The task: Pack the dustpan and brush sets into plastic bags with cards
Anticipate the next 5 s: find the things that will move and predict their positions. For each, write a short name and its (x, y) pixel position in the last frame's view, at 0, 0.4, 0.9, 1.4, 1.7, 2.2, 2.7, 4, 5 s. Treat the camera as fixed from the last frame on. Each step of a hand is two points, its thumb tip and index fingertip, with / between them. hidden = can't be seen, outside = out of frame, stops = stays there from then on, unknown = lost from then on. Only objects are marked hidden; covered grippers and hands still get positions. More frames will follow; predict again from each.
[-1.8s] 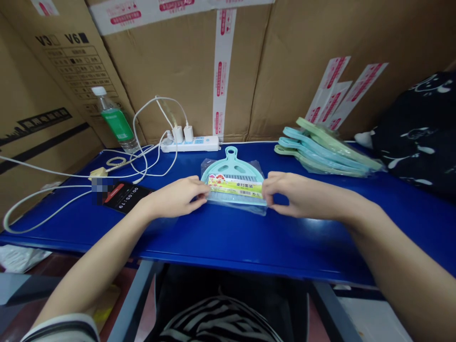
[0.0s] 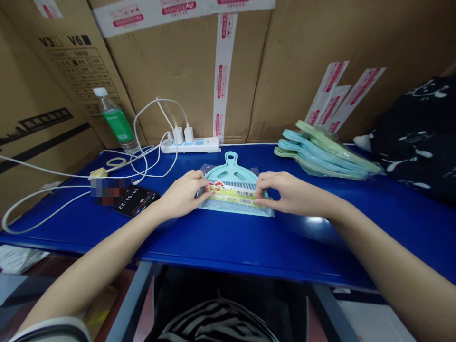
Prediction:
left hand: (210, 192)/(206, 197) (209, 191)/(205, 197) (216, 194)/(231, 198) (212, 196)/(229, 199) (215, 200)/(229, 199) (213, 197)/(224, 199) (188, 189)/(205, 198) (197, 193)/(198, 193) (194, 192)/(197, 194)
right hand: (253, 200)/(261, 204) (257, 200)/(264, 202) (260, 198)/(258, 195) (260, 193)/(242, 190) (246, 200)/(235, 206) (252, 200)/(239, 207) (261, 197)/(247, 206) (268, 199)/(267, 195) (264, 197)/(263, 194)

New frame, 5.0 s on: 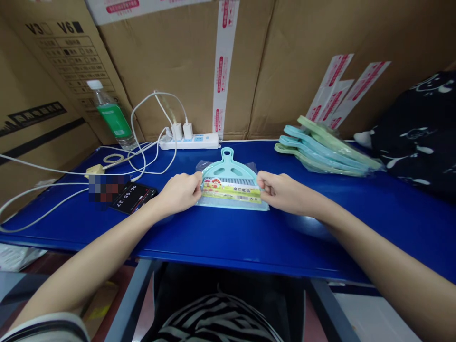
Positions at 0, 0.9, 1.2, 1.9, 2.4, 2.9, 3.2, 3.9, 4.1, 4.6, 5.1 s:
left hand: (194, 189)/(196, 191) (210, 193)/(224, 193) (194, 189)/(211, 194) (194, 188)/(198, 195) (205, 194)/(222, 194) (184, 185)/(199, 195) (181, 184)/(197, 194) (200, 186)/(194, 193) (196, 184)/(194, 187) (194, 188)/(195, 183) (192, 188)/(195, 183)
right hand: (265, 193)/(264, 191) (249, 194)/(232, 199) (266, 191)/(249, 200) (258, 187)/(252, 196) (247, 195)/(229, 197) (261, 195)/(246, 203) (268, 196)/(257, 204) (250, 191)/(260, 195) (252, 187)/(257, 186) (256, 191)/(253, 184) (254, 189)/(250, 182)

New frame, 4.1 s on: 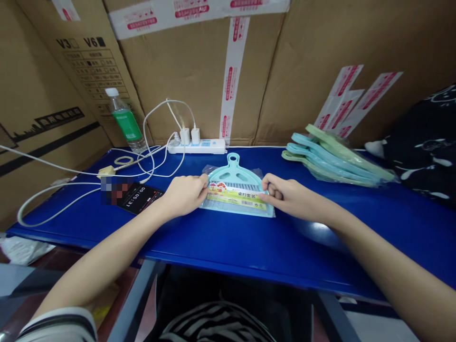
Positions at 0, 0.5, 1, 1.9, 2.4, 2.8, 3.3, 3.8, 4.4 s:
light blue dustpan and brush set in clear bag: (235, 185) (234, 185) (232, 185) (232, 183) (233, 182) (231, 180) (223, 172) (211, 165) (205, 163)
yellow printed label card: (236, 196) (235, 196) (233, 196) (235, 194) (235, 194) (237, 190) (232, 178) (221, 167) (216, 164)
left hand: (203, 188)/(201, 191) (201, 191)/(202, 187) (199, 191)/(202, 187) (201, 190)/(204, 190) (200, 187)/(202, 187) (202, 193)/(208, 196) (213, 200)/(214, 205) (213, 187)/(215, 192) (216, 188)/(224, 189)
right hand: (259, 194)/(264, 193) (263, 197)/(260, 190) (261, 196)/(257, 188) (259, 183)/(258, 179) (264, 188)/(254, 176) (263, 176)/(256, 170) (258, 177)/(253, 156) (251, 195)/(237, 182) (250, 195)/(239, 180)

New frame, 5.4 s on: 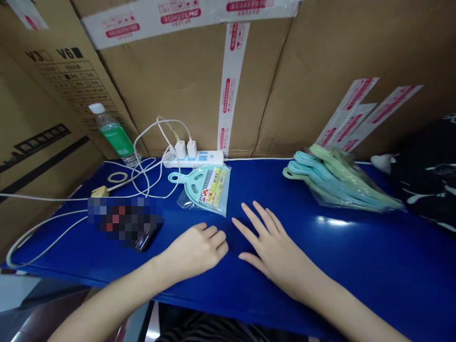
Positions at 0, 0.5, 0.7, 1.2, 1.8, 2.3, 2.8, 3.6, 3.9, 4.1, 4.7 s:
stack of bagged blue and green dustpan sets: (338, 180) (338, 180) (338, 180) (338, 180) (338, 180) (338, 180) (338, 180) (338, 180) (338, 180) (341, 180) (294, 188)
left hand: (218, 242)/(216, 250) (216, 255)/(219, 225) (215, 255)/(218, 225) (234, 279)/(200, 241) (216, 267)/(218, 244) (213, 265)/(230, 254) (214, 263)/(229, 247) (258, 197)/(262, 191) (305, 182)/(299, 169) (302, 182)/(296, 181) (259, 199)/(254, 192)
right hand: (238, 250)/(232, 220) (228, 261)/(249, 226) (226, 263)/(248, 226) (235, 274)/(296, 234) (262, 274)/(265, 256) (257, 272)/(258, 253) (253, 273)/(250, 258) (271, 215)/(279, 228) (270, 214)/(282, 228) (271, 214)/(282, 227) (309, 202)/(302, 205)

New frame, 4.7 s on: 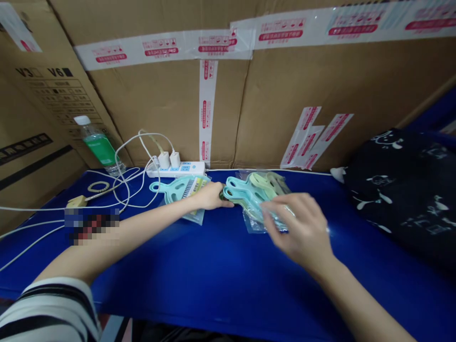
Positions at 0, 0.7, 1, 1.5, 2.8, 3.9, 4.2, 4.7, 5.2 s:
light blue dustpan and brush set in clear bag: (182, 191) (182, 191) (182, 191) (182, 191) (182, 191) (180, 207) (184, 217) (185, 222) (188, 223)
yellow printed label card: (197, 187) (197, 187) (197, 187) (197, 187) (197, 187) (187, 209) (193, 218) (196, 222) (199, 225)
left hand: (232, 208)/(228, 201) (210, 205)/(211, 189) (171, 217)/(180, 207) (182, 231)/(191, 220) (186, 232)/(189, 235) (189, 238)/(194, 236) (197, 255)/(206, 250) (200, 259)/(202, 259) (199, 266)/(205, 262)
right hand: (262, 209)/(258, 211) (238, 226)/(233, 200) (237, 226)/(225, 208) (232, 231)/(221, 230) (228, 243)/(216, 242) (248, 219)/(230, 213) (242, 214)/(233, 208) (210, 255)/(214, 263) (230, 241)/(229, 245)

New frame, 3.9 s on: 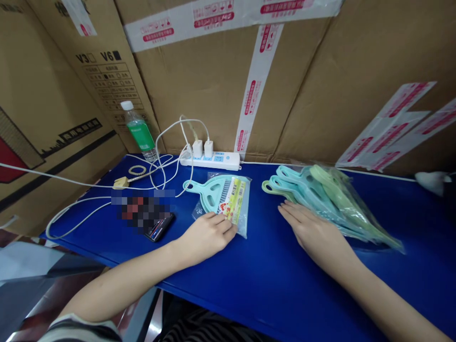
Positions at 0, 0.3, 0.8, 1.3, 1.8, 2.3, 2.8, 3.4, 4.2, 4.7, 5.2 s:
light blue dustpan and brush set in clear bag: (222, 197) (227, 208) (229, 214) (234, 215) (235, 216) (239, 219) (237, 218) (238, 218) (237, 234) (236, 234) (243, 240)
yellow printed label card: (234, 200) (242, 211) (246, 217) (248, 221) (250, 223) (253, 225) (253, 225) (256, 227) (278, 190) (227, 180) (231, 179)
stack of bagged blue and green dustpan sets: (326, 201) (333, 200) stops
left hand: (229, 230)/(233, 229) (239, 248)/(247, 245) (243, 254)/(243, 254) (242, 261)/(247, 258) (244, 261)/(246, 260) (248, 264)/(252, 265) (249, 265)/(252, 265) (247, 265)/(251, 266) (238, 284)/(244, 285) (229, 256)/(236, 251) (205, 227)/(227, 195)
right hand: (297, 219)/(272, 210) (290, 213)/(276, 205) (256, 252)/(258, 260) (278, 241)/(279, 246) (286, 239)/(281, 243) (268, 225)/(271, 242) (270, 235)/(266, 241) (260, 238)/(254, 214) (278, 183)/(260, 171) (244, 178)/(235, 179) (274, 232)/(271, 233)

